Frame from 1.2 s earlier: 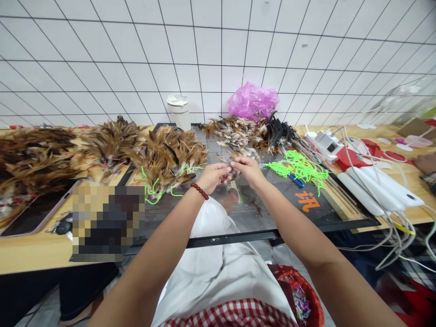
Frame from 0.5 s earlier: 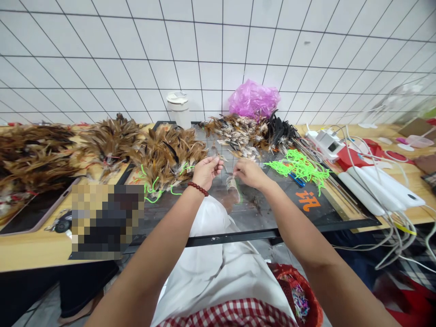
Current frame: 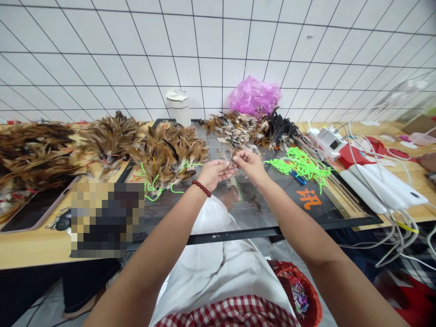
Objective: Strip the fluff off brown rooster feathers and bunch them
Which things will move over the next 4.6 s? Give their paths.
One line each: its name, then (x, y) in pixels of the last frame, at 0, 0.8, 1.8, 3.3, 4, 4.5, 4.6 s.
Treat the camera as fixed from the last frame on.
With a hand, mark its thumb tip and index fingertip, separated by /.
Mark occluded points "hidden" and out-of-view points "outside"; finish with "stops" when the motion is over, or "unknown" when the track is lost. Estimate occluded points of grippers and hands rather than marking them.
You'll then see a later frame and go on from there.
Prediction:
small bunch of brown feathers: (232, 162) (211, 153) (232, 165) (216, 153) (231, 156) stops
left hand: (232, 163)/(230, 165) (213, 153)/(212, 156) (234, 164)/(232, 166) (220, 155)/(217, 159) (231, 162)/(230, 165) (231, 163)/(230, 163) (233, 165)/(233, 165)
right hand: (232, 157)/(236, 159) (222, 159)/(223, 159) (234, 153)/(236, 158) (226, 175)/(231, 172) (233, 155)/(237, 158) (232, 160)/(233, 163) (233, 161)/(234, 165)

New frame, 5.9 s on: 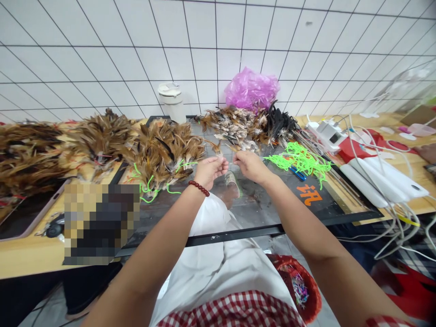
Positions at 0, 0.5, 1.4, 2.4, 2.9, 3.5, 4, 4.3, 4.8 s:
small bunch of brown feathers: (217, 151) (229, 158) (217, 150) (227, 155) (226, 153) (231, 156) (234, 156) (231, 155) (222, 152)
left hand: (226, 158)/(226, 161) (233, 167)/(231, 170) (223, 158)/(224, 160) (231, 164)/(230, 166) (229, 161)/(228, 163) (232, 165)/(231, 168) (236, 169)/(233, 173) (235, 168)/(233, 171) (229, 162)/(228, 164)
right hand: (237, 162)/(233, 164) (232, 164)/(229, 164) (240, 150)/(243, 150) (244, 158)/(240, 153) (242, 164)/(237, 166) (237, 166)/(232, 166) (239, 163)/(232, 161) (244, 158)/(236, 151) (232, 165)/(230, 159)

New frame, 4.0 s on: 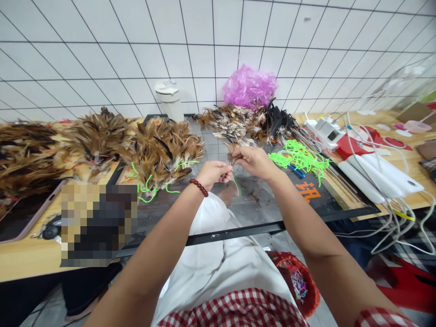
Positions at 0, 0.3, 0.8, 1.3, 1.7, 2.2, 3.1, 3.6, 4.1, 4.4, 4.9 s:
small bunch of brown feathers: (233, 154) (230, 153) (221, 150) (214, 149) (220, 150) (219, 149) (227, 152) (231, 153) (219, 147) stops
left hand: (235, 168)/(232, 171) (234, 166)/(232, 169) (228, 160)/(227, 162) (222, 158)/(222, 161) (225, 158)/(225, 160) (226, 156)/(224, 159) (231, 159)/(230, 162) (235, 163)/(234, 166) (228, 158)/(229, 160) stops
right hand: (238, 162)/(231, 159) (244, 156)/(235, 150) (231, 164)/(229, 157) (237, 162)/(240, 168) (329, 240)/(342, 249) (262, 170)/(257, 171) (234, 156)/(238, 158) (231, 158)/(234, 158) (238, 157)/(238, 145) (248, 158)/(246, 157) (240, 151)/(241, 154)

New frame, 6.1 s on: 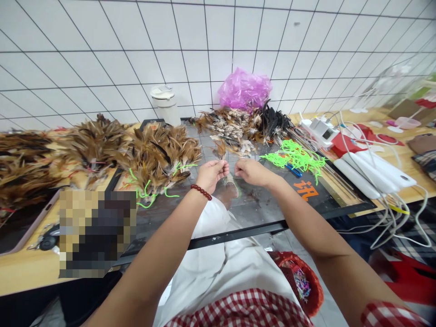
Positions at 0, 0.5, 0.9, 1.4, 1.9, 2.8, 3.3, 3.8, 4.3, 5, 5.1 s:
small bunch of brown feathers: (221, 151) (223, 151) (229, 155) (231, 157) (217, 149) (206, 148) (210, 148) stops
left hand: (226, 161)/(226, 164) (226, 162)/(227, 164) (231, 165)/(230, 169) (229, 170)/(229, 173) (222, 160)/(223, 164) (216, 155)/(215, 158) stops
right hand: (239, 173)/(236, 175) (235, 174)/(234, 173) (234, 169)/(236, 171) (238, 161)/(237, 156) (244, 157)/(245, 158) (247, 161)/(245, 162) (254, 140)/(245, 130) (265, 121)/(264, 118) (267, 132)/(261, 130) (267, 122)/(269, 115) (271, 120)/(273, 112)

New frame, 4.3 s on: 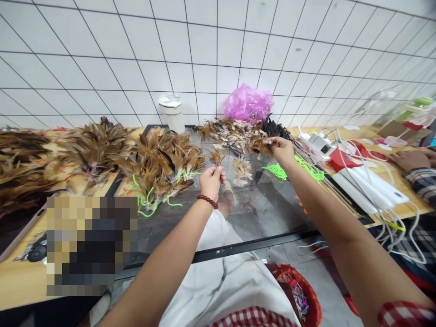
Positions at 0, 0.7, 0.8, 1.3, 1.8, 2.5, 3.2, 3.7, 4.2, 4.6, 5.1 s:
small bunch of brown feathers: (217, 158) (216, 158) (217, 159) (217, 157) (238, 166) (242, 165) (241, 164) (242, 166) (243, 165) (241, 169) (245, 166)
left hand: (225, 164)/(223, 171) (224, 164)/(223, 170) (224, 164)/(223, 169) (225, 165)/(223, 170) (240, 176)/(237, 181) (239, 177)/(239, 181) (239, 177)/(238, 181) (239, 177)/(239, 181) (238, 174)/(238, 180) (233, 172)/(231, 175) (234, 170)/(231, 168)
right hand: (270, 145)/(264, 142) (270, 135)/(272, 129) (274, 133)/(276, 126) (234, 181)/(230, 179) (237, 173)/(236, 177) (236, 172)/(238, 177) (236, 175)/(236, 177) (236, 174)/(238, 176) (236, 173)/(239, 178) (233, 175)/(235, 175) (238, 169)/(238, 173)

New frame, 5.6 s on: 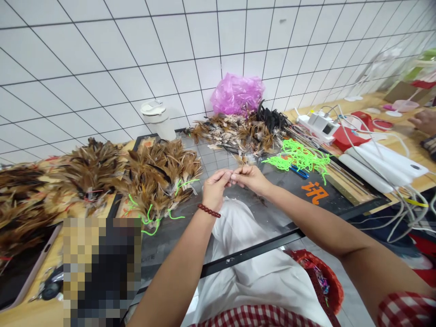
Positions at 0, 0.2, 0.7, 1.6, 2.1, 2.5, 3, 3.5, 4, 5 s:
small bunch of brown feathers: (236, 173) (230, 177) (223, 177) (227, 186) (223, 182) (204, 176) (183, 181) (155, 201) (181, 198) (219, 177)
left hand: (233, 173)/(233, 173) (227, 170)/(228, 173) (217, 167)/(218, 172) (236, 177)/(236, 183) (226, 171)/(227, 178) (198, 158)/(200, 167) (172, 167)/(176, 173) (140, 193)/(145, 196) (174, 187)/(178, 196) (218, 162)/(219, 166)
right hand: (231, 177)/(234, 182) (229, 178)/(231, 183) (239, 168)/(241, 174) (235, 175)/(233, 178) (236, 176)/(233, 172) (245, 219)/(239, 190) (235, 250)/(229, 207) (209, 272)/(199, 226) (249, 198)/(252, 175) (277, 155)/(272, 156)

